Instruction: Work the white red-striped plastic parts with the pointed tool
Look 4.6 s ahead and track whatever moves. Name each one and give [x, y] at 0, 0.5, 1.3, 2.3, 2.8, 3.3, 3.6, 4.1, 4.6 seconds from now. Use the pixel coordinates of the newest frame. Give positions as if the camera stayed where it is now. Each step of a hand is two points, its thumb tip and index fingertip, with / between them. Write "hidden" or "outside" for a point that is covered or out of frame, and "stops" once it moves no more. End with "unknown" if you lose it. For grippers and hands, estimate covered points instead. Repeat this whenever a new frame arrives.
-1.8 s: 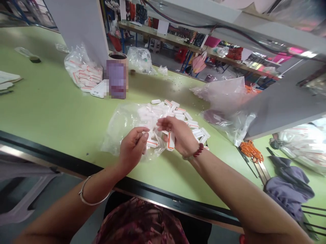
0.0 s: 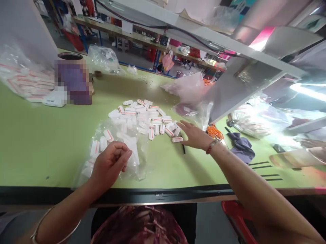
clear plastic bag of white parts: [113, 150] [116, 150] [118, 150] [121, 147] [119, 147] [117, 149] [118, 153] [116, 146] [119, 147]
black pointed tool: [184, 148] [184, 148] [184, 148] [184, 148] [186, 145] [203, 135] stops
left hand: [130, 152]/[126, 153] [130, 151]/[127, 149] [130, 153]/[130, 144] [126, 140]/[124, 147] [126, 141]/[125, 148] [126, 142]/[122, 149] [125, 140]/[122, 144] [128, 140]/[127, 138] [135, 145]/[133, 139]
right hand: [182, 139]/[176, 123] [168, 140]/[159, 128] [162, 139]/[158, 130] [186, 142]/[186, 143] [188, 142]/[188, 138] [164, 136]/[166, 123] [158, 137]/[159, 131] [158, 137]/[160, 132] [154, 141]/[151, 133]

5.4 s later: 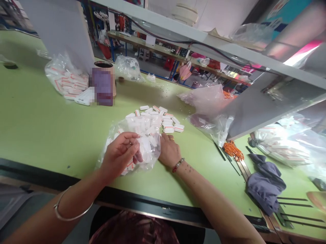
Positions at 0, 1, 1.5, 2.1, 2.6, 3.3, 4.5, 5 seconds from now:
clear plastic bag of white parts: [132, 144] [123, 142] [131, 142] [129, 142] [136, 141] [137, 144] [133, 138] [135, 136]
left hand: [139, 144]/[137, 138] [140, 144]/[139, 135] [142, 149]/[145, 140] [139, 146]/[142, 137] [144, 152]/[151, 139] [151, 145]/[156, 141] [150, 140]/[156, 134] [152, 144]/[161, 134]
right hand: [155, 147]/[156, 136] [145, 137]/[140, 132] [160, 148]/[158, 147] [157, 157]/[163, 163] [166, 134]/[169, 120] [186, 147]/[179, 142] [172, 155]/[171, 144] [166, 134]/[164, 123]

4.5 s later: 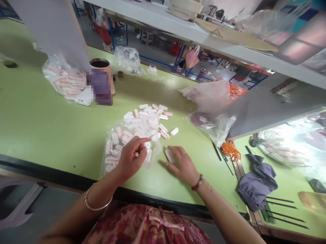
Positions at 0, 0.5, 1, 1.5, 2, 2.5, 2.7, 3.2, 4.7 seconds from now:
clear plastic bag of white parts: [130, 146] [131, 146] [127, 142] [128, 147] [124, 148] [125, 147] [124, 145] [122, 146] [125, 148]
pile of white red-striped plastic parts: [150, 117] [150, 117] [150, 117] [150, 117] [150, 117] [150, 117] [150, 117] [139, 114] [130, 123]
left hand: [145, 147]/[152, 142] [147, 152]/[155, 144] [145, 151]/[154, 145] [149, 152]/[157, 145] [145, 151]/[151, 143] [144, 152]/[151, 145] [145, 153]/[153, 146] [144, 153]/[153, 146] [148, 153]/[153, 151]
right hand: [167, 159]/[167, 147] [161, 140]/[161, 128] [155, 141]/[156, 134] [188, 129]/[179, 130] [150, 154]/[147, 151] [165, 133]/[174, 120] [158, 129]/[165, 111] [158, 133]/[158, 123] [173, 157]/[172, 150]

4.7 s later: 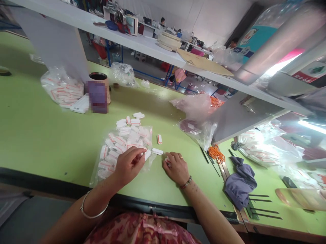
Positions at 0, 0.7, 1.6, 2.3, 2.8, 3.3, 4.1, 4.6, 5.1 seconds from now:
clear plastic bag of white parts: [121, 150] [120, 152] [120, 151] [96, 148] [112, 148] [113, 148] [110, 151] [105, 144] [110, 148]
left hand: [143, 154]/[147, 152] [137, 152]/[142, 145] [120, 150]/[123, 144] [76, 138]/[77, 131] [113, 151]/[118, 145] [122, 157]/[125, 147] [124, 156]/[125, 144] [82, 144]/[72, 135] [118, 155]/[119, 144]
right hand: [166, 161]/[165, 154] [147, 150]/[143, 145] [143, 143]/[147, 153] [139, 133]/[140, 127] [142, 147]/[145, 131] [151, 146]/[151, 142] [136, 149]/[135, 144] [129, 150]/[130, 131] [144, 147]/[142, 140]

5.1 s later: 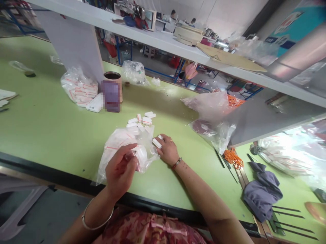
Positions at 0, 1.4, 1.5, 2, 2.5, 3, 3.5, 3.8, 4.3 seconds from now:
clear plastic bag of white parts: [127, 150] [128, 147] [129, 146] [135, 143] [131, 148] [122, 152] [120, 148] [120, 146] [125, 145]
pile of white red-striped plastic parts: [143, 121] [143, 121] [143, 121] [143, 121] [143, 121] [143, 121] [143, 121] [144, 119] [165, 141]
left hand: [135, 157]/[136, 146] [134, 151]/[132, 140] [134, 151]/[131, 140] [137, 152]/[133, 142] [136, 156]/[135, 146] [140, 160]/[144, 151] [119, 160]/[117, 154] [115, 158]/[117, 155] [124, 159]/[126, 156]
right hand: [156, 147]/[154, 140] [160, 157]/[163, 136] [164, 173]/[168, 145] [195, 181]/[201, 164] [152, 154]/[155, 143] [149, 156]/[149, 150] [147, 125]/[142, 121] [128, 130]/[127, 118] [154, 145]/[152, 137]

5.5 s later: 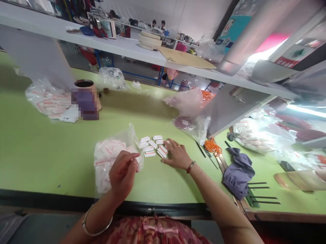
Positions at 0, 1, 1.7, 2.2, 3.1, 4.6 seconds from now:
clear plastic bag of white parts: [115, 159] [122, 169] [119, 167] [118, 166] [116, 161] [117, 162]
pile of white red-striped plastic parts: [153, 146] [153, 146] [153, 146] [153, 146] [148, 143] [138, 142]
left hand: [135, 161]/[140, 156] [128, 150]/[134, 144] [128, 151]/[135, 141] [123, 152]/[130, 138] [126, 153]/[134, 143] [120, 155]/[128, 146]
right hand: [164, 160]/[165, 142] [168, 154]/[166, 149] [142, 150]/[140, 146] [152, 134]/[147, 130] [152, 135]/[153, 131] [155, 143]/[154, 139]

